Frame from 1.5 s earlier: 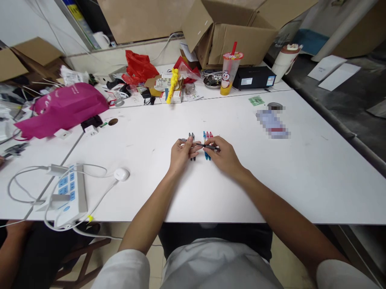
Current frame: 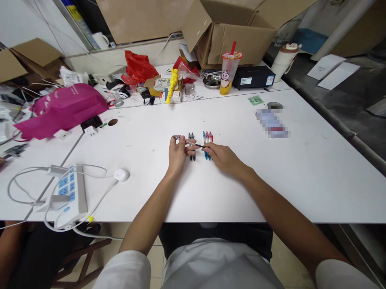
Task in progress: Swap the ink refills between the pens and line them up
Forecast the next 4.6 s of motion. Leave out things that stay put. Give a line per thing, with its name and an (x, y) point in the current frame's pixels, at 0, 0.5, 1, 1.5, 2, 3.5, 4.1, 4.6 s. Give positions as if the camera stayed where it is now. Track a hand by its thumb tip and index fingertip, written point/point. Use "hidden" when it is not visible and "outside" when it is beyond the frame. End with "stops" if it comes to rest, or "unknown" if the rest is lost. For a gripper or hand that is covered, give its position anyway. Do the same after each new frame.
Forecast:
left hand: (185, 133)/(183, 139) (178, 131)/(177, 138) (179, 130)/(178, 137) (174, 129)/(175, 135) (170, 129)/(173, 136) (185, 133)/(184, 139) (183, 132)/(182, 139) (188, 134)/(186, 138)
right hand: (206, 149)/(203, 153) (208, 147)/(207, 149) (209, 146)/(208, 145) (212, 144)/(210, 143) (215, 143)/(213, 142) (212, 146)/(208, 146) (212, 146)/(211, 144) (213, 147)/(207, 142)

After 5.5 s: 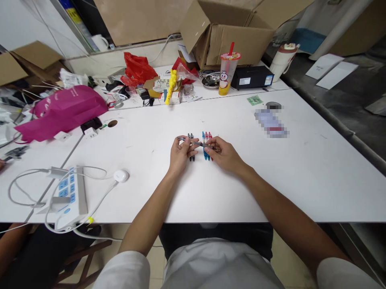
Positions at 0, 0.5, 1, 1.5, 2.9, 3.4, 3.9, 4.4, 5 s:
black gel pen: (197, 144) (195, 144) (194, 145) (193, 147) (196, 146) (197, 146) (196, 152) stops
blue gel pen: (204, 147) (204, 147) (204, 147) (204, 147) (204, 147) (204, 147) (204, 142) (204, 144) (193, 147)
left hand: (191, 136)/(188, 140) (191, 136)/(189, 140) (192, 137)/(189, 141) (187, 136)/(181, 133) (191, 149)/(193, 143) (191, 151)/(195, 144) (191, 151)/(194, 143) (190, 147)/(192, 142) (188, 136)/(187, 138)
right hand: (206, 147)/(208, 151) (205, 148)/(206, 156) (202, 151)/(203, 158) (207, 144)/(202, 147) (199, 160)/(193, 156) (198, 161)/(195, 159) (205, 160)/(198, 150) (206, 150)/(200, 147) (202, 149)/(198, 157)

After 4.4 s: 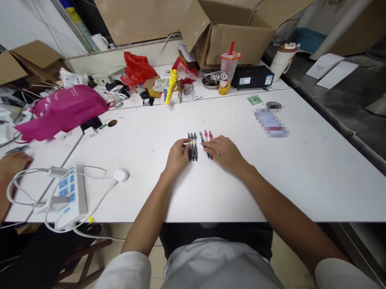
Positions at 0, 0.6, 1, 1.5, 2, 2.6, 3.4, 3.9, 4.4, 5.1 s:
blue gel pen: (204, 144) (192, 146) (195, 144) (196, 145) (195, 143) (186, 140) (191, 140) (198, 137) (193, 138) (195, 141)
left hand: (189, 147)/(192, 142) (187, 136)/(187, 138) (188, 134)/(187, 139) (189, 136)/(187, 139) (186, 135)/(187, 141) (171, 134)/(174, 139) (176, 132)/(178, 136) (164, 132)/(169, 134) (173, 133)/(177, 135) (179, 133)/(180, 140)
right hand: (205, 149)/(200, 147) (202, 149)/(198, 157) (202, 149)/(200, 148) (203, 149)/(202, 144) (205, 147)/(203, 146) (215, 138)/(215, 138) (208, 142)/(210, 145) (213, 139)/(213, 144) (212, 140)/(212, 146) (211, 141)/(209, 139)

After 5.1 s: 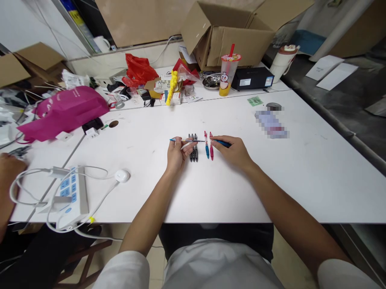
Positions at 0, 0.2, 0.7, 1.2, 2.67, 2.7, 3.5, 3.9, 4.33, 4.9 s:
blue gel pen: (196, 141) (197, 142) (198, 145) (199, 145) (194, 145) (194, 145) (190, 149) (194, 152) (195, 153) (201, 145)
left hand: (180, 134)/(181, 140) (182, 134)/(182, 141) (187, 136)/(188, 141) (193, 137)/(193, 141) (193, 139)/(189, 141) (193, 139)/(189, 140) (189, 138)/(181, 131) (195, 142)/(189, 135) (195, 143)/(189, 136) (188, 140)/(187, 136)
right hand: (212, 142)/(209, 140) (210, 145)/(208, 143) (209, 147)/(203, 147) (207, 148)/(205, 146) (205, 149)/(209, 160) (205, 149)/(209, 160) (201, 165)/(193, 154) (197, 171)/(192, 165) (197, 169)/(191, 162) (203, 155)/(195, 149)

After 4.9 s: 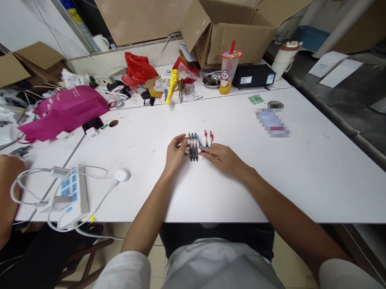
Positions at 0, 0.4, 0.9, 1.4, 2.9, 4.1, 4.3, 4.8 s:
pink pen with blue grip: (206, 140) (206, 140) (206, 140) (206, 140) (192, 145) (195, 144) (195, 143) (189, 140)
left hand: (188, 140)/(187, 136) (189, 142)/(190, 141) (190, 145)/(194, 143) (191, 145)/(194, 144) (185, 134)/(190, 136) (194, 138)/(192, 140) (193, 137)/(191, 140) (178, 132)/(179, 138)
right hand: (203, 155)/(195, 149) (202, 157)/(197, 154) (201, 159)/(199, 158) (201, 160)/(199, 157) (209, 149)/(204, 146) (207, 148)/(205, 141) (206, 148)/(204, 144) (213, 142)/(216, 141)

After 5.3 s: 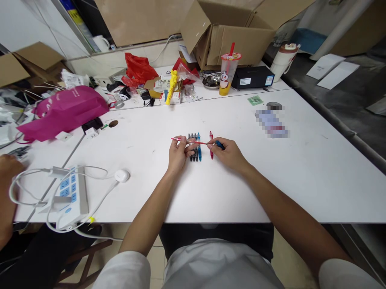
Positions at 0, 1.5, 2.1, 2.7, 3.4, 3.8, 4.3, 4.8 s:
left hand: (186, 134)/(184, 139) (175, 133)/(174, 131) (181, 133)/(182, 133) (187, 134)/(186, 137) stops
right hand: (208, 145)/(209, 146) (215, 140)/(215, 146) (212, 141)/(212, 148) (215, 139)/(211, 146) (205, 148)/(209, 150) stops

